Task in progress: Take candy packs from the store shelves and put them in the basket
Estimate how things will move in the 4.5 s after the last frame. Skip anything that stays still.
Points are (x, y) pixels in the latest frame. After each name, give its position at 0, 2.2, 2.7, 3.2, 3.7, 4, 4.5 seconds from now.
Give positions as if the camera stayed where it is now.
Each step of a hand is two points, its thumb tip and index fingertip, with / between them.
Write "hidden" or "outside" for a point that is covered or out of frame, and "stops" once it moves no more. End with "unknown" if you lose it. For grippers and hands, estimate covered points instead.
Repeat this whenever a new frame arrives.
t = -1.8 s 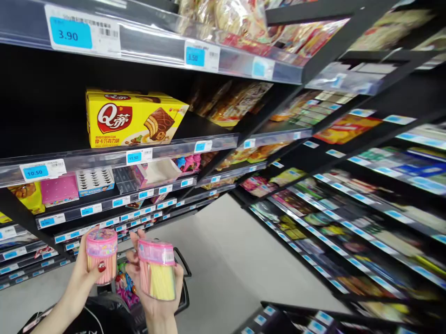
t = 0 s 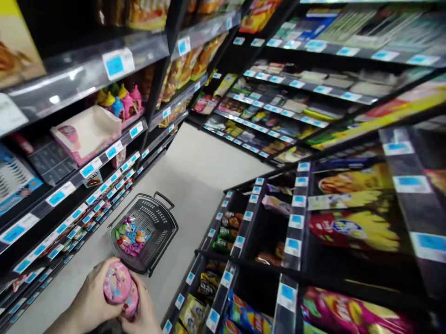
pink-lidded tub of candy sticks: (130, 301) hidden (141, 212) stops
blue-capped candy baby bottle: (116, 109) (116, 109) (114, 122) (109, 152) outside hidden hidden
right hand: (123, 314)/(127, 271) (129, 144)/(125, 141) unknown

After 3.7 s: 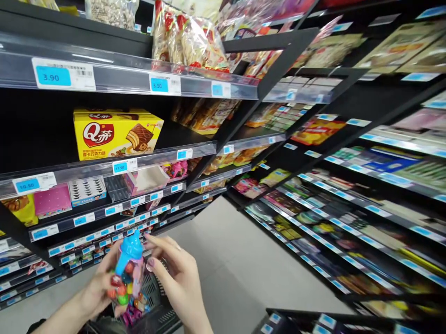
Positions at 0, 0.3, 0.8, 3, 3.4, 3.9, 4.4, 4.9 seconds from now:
blue-capped candy baby bottle: (128, 269) (115, 276) (119, 302) (111, 239) (119, 250) (106, 252) (117, 258) (117, 259)
pink-capped candy baby bottle: hidden hidden hidden (175, 221) (147, 249) (137, 259) (134, 293) (133, 293)
left hand: (122, 275)/(133, 250) (99, 258)/(126, 270) (106, 268)/(134, 290) (129, 248)/(113, 227) (140, 273)/(131, 249) (133, 278)/(118, 244) (124, 298)/(137, 288) (120, 301)/(138, 299)
right hand: (145, 257)/(141, 243) (124, 299)/(125, 279) (142, 251)/(145, 275) (174, 219)/(174, 232) (138, 247)/(146, 271) (136, 274)/(132, 276) (157, 270)/(143, 265) (148, 244)/(140, 247)

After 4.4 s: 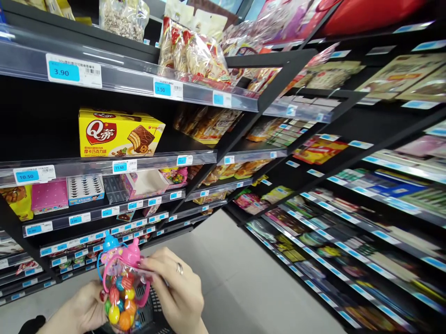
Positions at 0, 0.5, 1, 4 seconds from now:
pink-capped candy baby bottle: (124, 289) (123, 290) (128, 278) hidden
left hand: (113, 296)/(127, 287) (109, 299)/(128, 299) (118, 294)/(120, 259) (145, 230)/(147, 227)
right hand: (149, 266)/(135, 260) (142, 241)/(134, 244) (121, 294)/(135, 276) (176, 217)/(174, 219)

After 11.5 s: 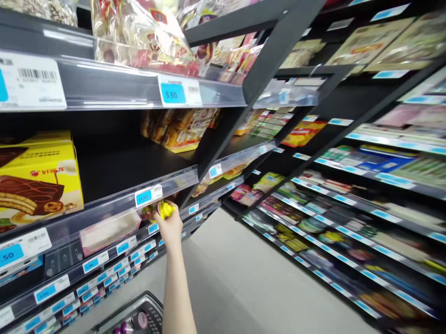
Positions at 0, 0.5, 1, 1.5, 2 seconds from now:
yellow-capped candy baby bottle: (165, 211) outside outside outside outside
right hand: (153, 210)/(163, 202) outside unknown

